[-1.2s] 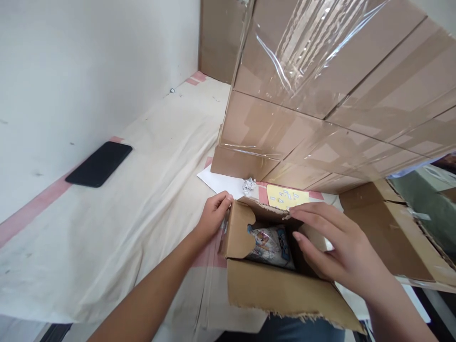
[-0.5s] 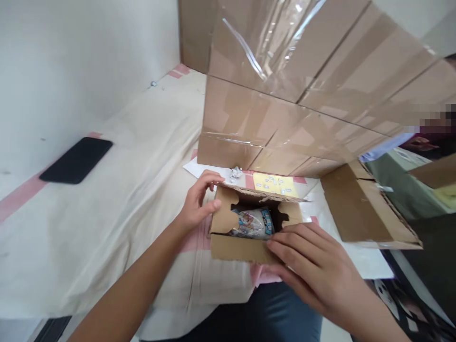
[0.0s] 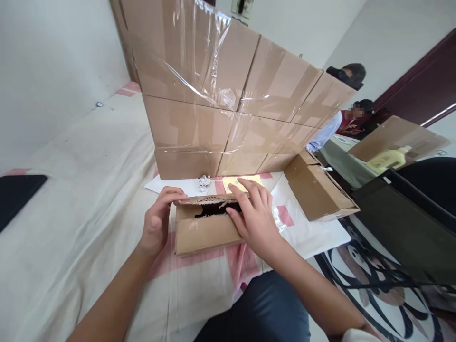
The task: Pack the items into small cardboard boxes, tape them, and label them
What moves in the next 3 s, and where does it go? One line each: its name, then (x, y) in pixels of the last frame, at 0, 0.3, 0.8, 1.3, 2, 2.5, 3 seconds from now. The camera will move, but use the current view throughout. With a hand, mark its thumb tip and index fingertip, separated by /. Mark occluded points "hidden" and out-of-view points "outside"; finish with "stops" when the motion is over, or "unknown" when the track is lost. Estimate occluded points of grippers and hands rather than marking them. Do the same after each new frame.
small cardboard box with torn flap edges: (212, 224) (211, 224) (215, 233) (223, 244) (415, 292) (359, 247) (354, 241)
left hand: (156, 217)/(187, 200) (175, 218)/(189, 215) (189, 228)/(189, 213) (189, 232)/(195, 209) (189, 209)/(201, 201) (196, 215)/(198, 200) (187, 206)/(185, 197)
right hand: (230, 206)/(228, 188) (236, 206)/(228, 195) (238, 226)/(237, 203) (259, 288)/(252, 237) (452, 337)/outside (350, 251)/(361, 244) (336, 247)/(360, 232)

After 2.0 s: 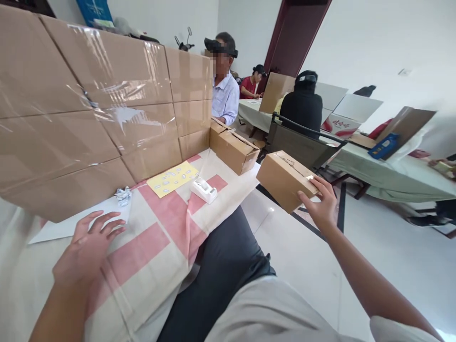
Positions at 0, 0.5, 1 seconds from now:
small cardboard box with torn flap edges: (286, 181) (261, 174) (257, 171)
left hand: (91, 228)/(103, 213) (100, 229)/(110, 215) (92, 227)/(92, 220)
right hand: (301, 192)/(308, 181) (257, 179)/(263, 171) (250, 182)/(258, 164)

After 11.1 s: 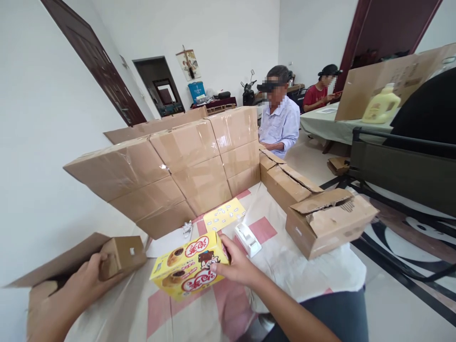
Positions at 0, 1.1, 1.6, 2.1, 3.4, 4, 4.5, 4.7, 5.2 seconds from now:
small cardboard box with peeled patch: hidden (181, 287) (202, 271) hidden (209, 270) (212, 277) (208, 275) stops
yellow snack carton: (190, 267) (228, 231) (210, 245) (194, 265) (208, 270) (205, 280) (205, 280) (207, 274) (203, 279)
right hand: (209, 274)/(209, 247) (249, 243)/(244, 218) (227, 253)/(219, 222) (221, 269)/(201, 246) (216, 267)/(216, 244) (224, 250)/(212, 256) (229, 237)/(222, 244) (232, 238)/(227, 244) (232, 238)/(226, 244)

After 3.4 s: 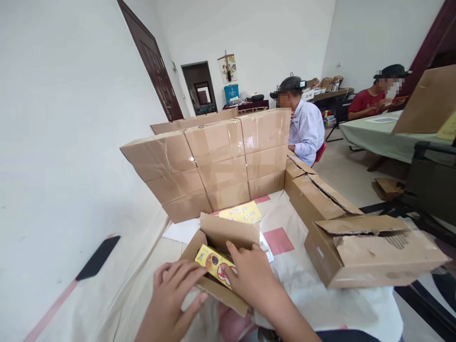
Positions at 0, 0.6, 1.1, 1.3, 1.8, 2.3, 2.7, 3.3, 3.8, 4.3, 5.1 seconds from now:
small cardboard box with peeled patch: (217, 264) (219, 271) (216, 268) (218, 266) (216, 267) (216, 265) (216, 270) (219, 264) (199, 269) (191, 262) (193, 267)
white tape dispenser: (266, 249) (266, 249) (266, 249) (266, 249) (266, 249) (266, 249) (266, 249) (266, 249) (266, 249) (266, 249) (257, 245)
left hand: (201, 288)/(208, 273) (175, 292)/(187, 280) (173, 266)/(182, 271) (199, 266)/(198, 268) (185, 269)/(196, 260) (186, 263)/(167, 238) (181, 266)/(188, 256) (188, 275)/(193, 268) (201, 303)/(201, 268) (207, 283)/(213, 256) (207, 282)/(211, 256)
right hand: (224, 263)/(227, 242) (234, 249)/(222, 252) (242, 237)/(233, 243) (244, 239)/(239, 243) (244, 239)/(237, 244) (241, 245)/(230, 248) (263, 254)/(256, 235) (250, 266)/(254, 238) (229, 270)/(234, 243) (270, 244)/(270, 244) (264, 243)/(264, 251)

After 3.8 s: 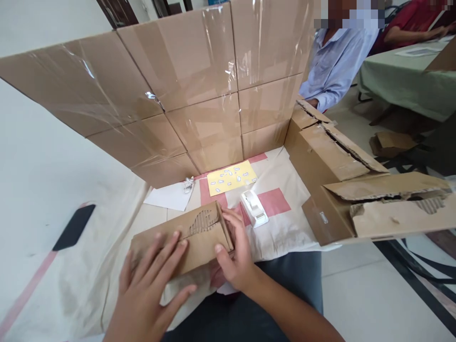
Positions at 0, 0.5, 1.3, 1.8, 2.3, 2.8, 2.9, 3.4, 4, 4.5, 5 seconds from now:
small cardboard box with peeled patch: (180, 247) (170, 238) (172, 245) (172, 242) (169, 244) (169, 245) (170, 246) (170, 242) (170, 242) (167, 243) (165, 244)
left hand: (186, 278)/(183, 244) (193, 258)/(198, 230) (193, 256)/(195, 230) (194, 254)/(194, 227) (190, 252)/(192, 232) (190, 253)/(191, 234) (189, 253)/(191, 236) (189, 249)/(188, 233) (189, 250)/(187, 235) stops
right hand: (218, 245)/(223, 215) (267, 209)/(267, 208) (259, 207)/(259, 214) (256, 207)/(261, 217) (255, 204)/(258, 211) (257, 210)/(259, 214) (256, 210)/(259, 214) (255, 213)/(260, 215) (257, 211)/(260, 216) (255, 210)/(267, 219) (261, 218)/(272, 224)

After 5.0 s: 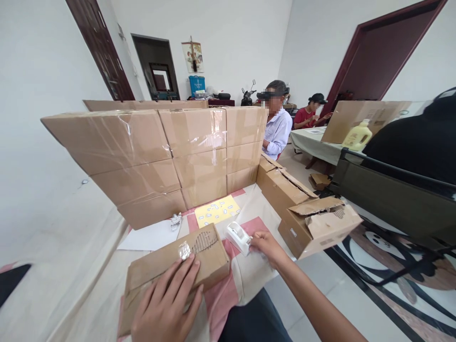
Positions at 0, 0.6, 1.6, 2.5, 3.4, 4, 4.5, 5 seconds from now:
small cardboard box with peeled patch: (175, 274) (174, 274) (174, 271) (176, 271) (176, 271) (178, 271) (182, 275) (183, 281)
strip of clear tape: (250, 239) (251, 241) (249, 243) (249, 243) (250, 246) (251, 247) (239, 272) outside
left hand: (194, 283)/(198, 258) (194, 281)/(197, 256) (195, 278)/(196, 258) (196, 277)/(197, 257) (195, 280)/(199, 258) (196, 281)/(201, 262) (193, 289)/(201, 275) outside/(194, 338)
right hand: (250, 242)/(260, 245) (250, 240)/(262, 247) (249, 241)/(255, 251) (251, 243)/(255, 257) (251, 244)/(259, 258) (253, 248)/(252, 261) (242, 266)/(243, 288) outside

